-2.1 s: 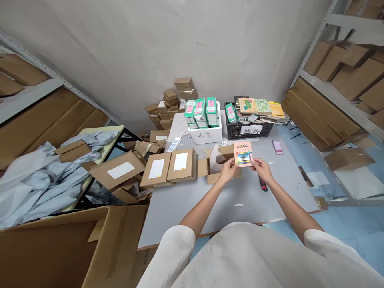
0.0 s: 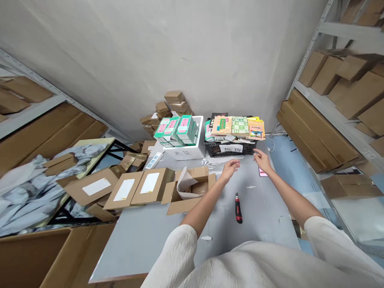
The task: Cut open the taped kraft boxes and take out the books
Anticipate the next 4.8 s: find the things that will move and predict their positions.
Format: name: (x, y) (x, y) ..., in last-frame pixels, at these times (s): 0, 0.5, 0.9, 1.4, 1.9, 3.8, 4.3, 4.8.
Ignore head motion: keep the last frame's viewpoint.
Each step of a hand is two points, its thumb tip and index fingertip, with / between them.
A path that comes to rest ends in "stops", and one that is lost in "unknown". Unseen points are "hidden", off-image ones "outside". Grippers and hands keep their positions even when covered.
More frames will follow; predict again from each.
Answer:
open kraft box: (190, 190) (190, 190) (190, 193) (191, 193) (193, 193) (68, 168) hidden hidden
white foam wrapping sheet: (186, 185) (186, 185) (186, 185) (189, 194) (195, 196) hidden hidden hidden
taped kraft box with white label: (151, 186) (151, 186) (151, 186) (151, 186) (151, 186) (151, 186) (151, 191) (158, 189)
left hand: (239, 164)/(240, 162) (206, 181)/(207, 179) (172, 188)/(175, 181) (179, 199)/(184, 197) (165, 192)/(165, 188) unknown
right hand: (254, 153)/(253, 150) (226, 173)/(224, 170) (217, 180)/(218, 178) (212, 183)/(213, 186) (209, 189)/(212, 185) (101, 184)/(123, 169) (130, 195)/(142, 186) (150, 208)/(151, 201)

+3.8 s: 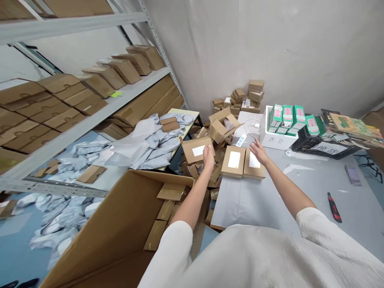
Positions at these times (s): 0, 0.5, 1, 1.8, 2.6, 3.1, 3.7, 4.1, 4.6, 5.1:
taped kraft box with white label: (255, 162) (254, 162) (254, 162) (266, 167) (285, 175) (283, 176) (283, 182) (283, 182) (288, 178) (287, 182)
right hand: (251, 143)/(253, 137) (257, 159)/(257, 155) (261, 174)/(258, 170) (277, 182)/(273, 175) (299, 193)/(293, 188) (298, 175)/(292, 168) (304, 186)/(301, 184) (301, 179)/(302, 172) (310, 178)/(311, 172) (312, 183)/(310, 179)

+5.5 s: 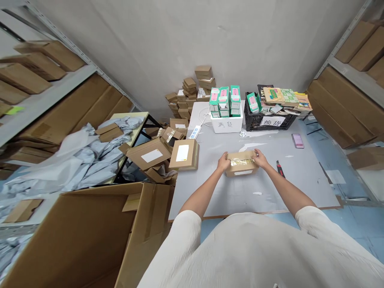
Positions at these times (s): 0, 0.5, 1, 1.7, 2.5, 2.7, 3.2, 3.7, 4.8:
taped kraft box with white label: (242, 162) (241, 161) (242, 171) (243, 160) (243, 161) (244, 162) (238, 159) (229, 159) (246, 159)
left hand: (231, 159)/(227, 151) (227, 156)/(224, 150) (229, 166)/(227, 159) (231, 160)/(229, 151) (230, 164)/(231, 161) (235, 165)/(237, 161) (243, 163)/(243, 158) (228, 156)/(225, 154) (237, 161)/(237, 156)
right hand: (251, 157)/(254, 150) (254, 153)/(256, 149) (254, 164)/(254, 159) (254, 155)/(256, 150) (260, 161)/(260, 156) (259, 163)/(258, 159) (254, 159)/(251, 155) (238, 160)/(238, 150) (253, 158)/(254, 148)

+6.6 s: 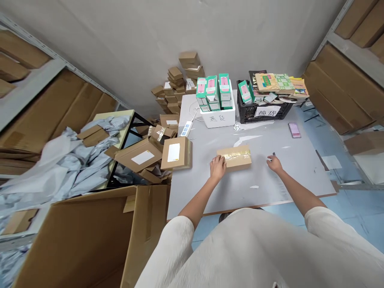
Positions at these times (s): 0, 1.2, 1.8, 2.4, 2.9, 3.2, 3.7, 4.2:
red and black utility knife: (275, 159) (262, 147) (232, 158) (228, 158) (229, 158) (229, 158) (229, 158) (234, 157)
right hand: (267, 161)/(266, 158) (263, 150)/(261, 148) (233, 158)/(230, 157) (230, 159)/(229, 158) (230, 159)/(229, 159) (230, 160)/(229, 159) (231, 159)/(230, 159) (237, 157)/(235, 157)

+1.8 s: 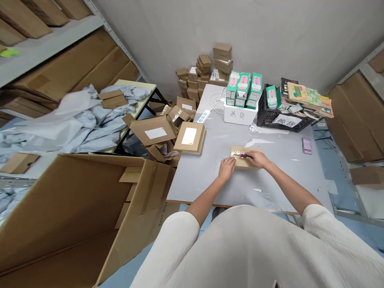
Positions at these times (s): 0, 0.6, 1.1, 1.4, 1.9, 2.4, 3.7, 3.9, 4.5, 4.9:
red and black utility knife: (247, 156) (241, 156) (243, 156) (243, 156) (244, 156) (248, 156) (264, 156) (266, 156) (274, 159) (272, 158)
left hand: (235, 164)/(238, 161) (235, 164)/(238, 160) (235, 164)/(238, 161) (234, 164)/(238, 161) (234, 164)/(238, 161) (235, 164)/(238, 161) (243, 168)/(243, 158) (243, 168)/(244, 156) (243, 168)/(244, 157) (254, 169)/(255, 160)
right hand: (248, 157)/(244, 155) (245, 157)/(243, 156) (245, 157)/(243, 156) (245, 157)/(243, 157) (246, 157)/(243, 157) (252, 156)/(249, 156) (265, 158)/(261, 158) (268, 158)/(264, 158) (272, 161)/(269, 160) (274, 159)/(270, 160)

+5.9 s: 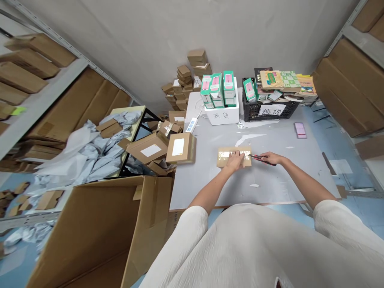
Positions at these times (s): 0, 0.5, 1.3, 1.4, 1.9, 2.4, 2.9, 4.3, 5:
left hand: (242, 167)/(244, 158) (242, 166)/(244, 157) (240, 156)/(242, 149) (240, 154)/(242, 148) (240, 154)/(241, 147) (239, 155)/(241, 148) (240, 155)/(242, 147) (245, 154)/(248, 147) (245, 154)/(247, 147)
right hand: (259, 159)/(257, 161) (260, 160)/(259, 162) (261, 161)/(257, 157) (261, 161)/(256, 157) (260, 161)/(257, 156) (262, 160)/(258, 155) stops

